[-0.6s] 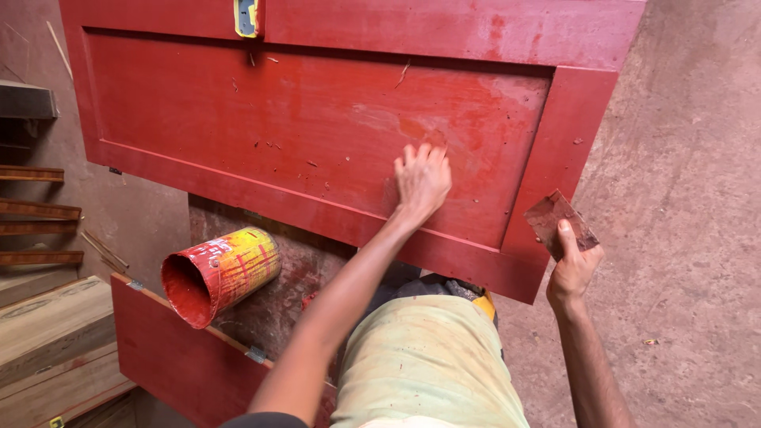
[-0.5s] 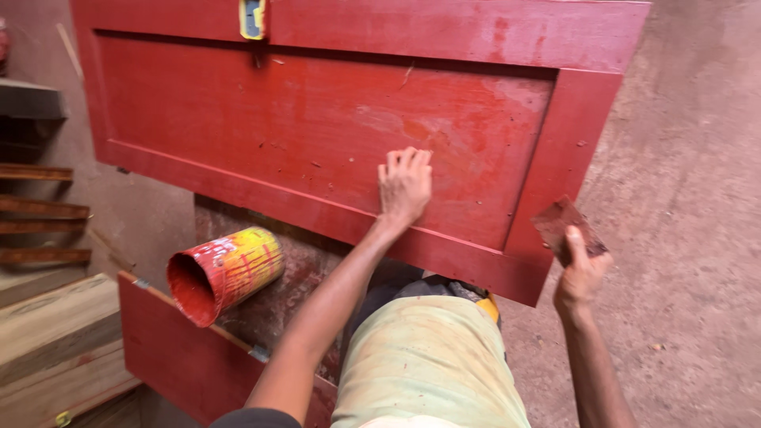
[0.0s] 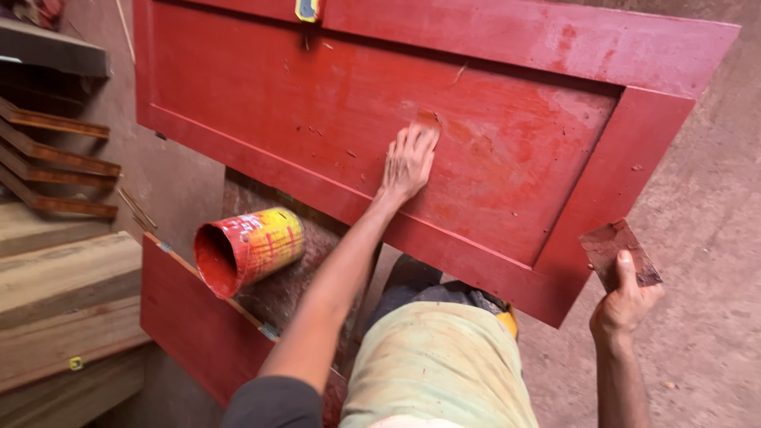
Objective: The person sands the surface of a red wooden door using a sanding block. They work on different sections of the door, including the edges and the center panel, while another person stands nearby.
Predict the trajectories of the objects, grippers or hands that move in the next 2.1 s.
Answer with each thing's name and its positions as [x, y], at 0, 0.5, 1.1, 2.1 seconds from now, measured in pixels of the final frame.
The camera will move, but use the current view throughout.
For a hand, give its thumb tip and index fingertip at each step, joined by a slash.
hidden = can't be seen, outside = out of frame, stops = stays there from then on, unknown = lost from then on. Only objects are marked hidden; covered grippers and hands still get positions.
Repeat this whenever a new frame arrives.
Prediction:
flat reddish-brown rectangular scraper: [618, 254] [613, 239] [483, 269] [285, 336]
left hand: [427, 151]/[428, 132] [470, 147]/[453, 133] [430, 299]/[441, 278] [272, 322]/[294, 308]
right hand: [624, 254]/[620, 245] [614, 238]/[611, 220] [519, 245]/[502, 228] [286, 350]/[279, 330]

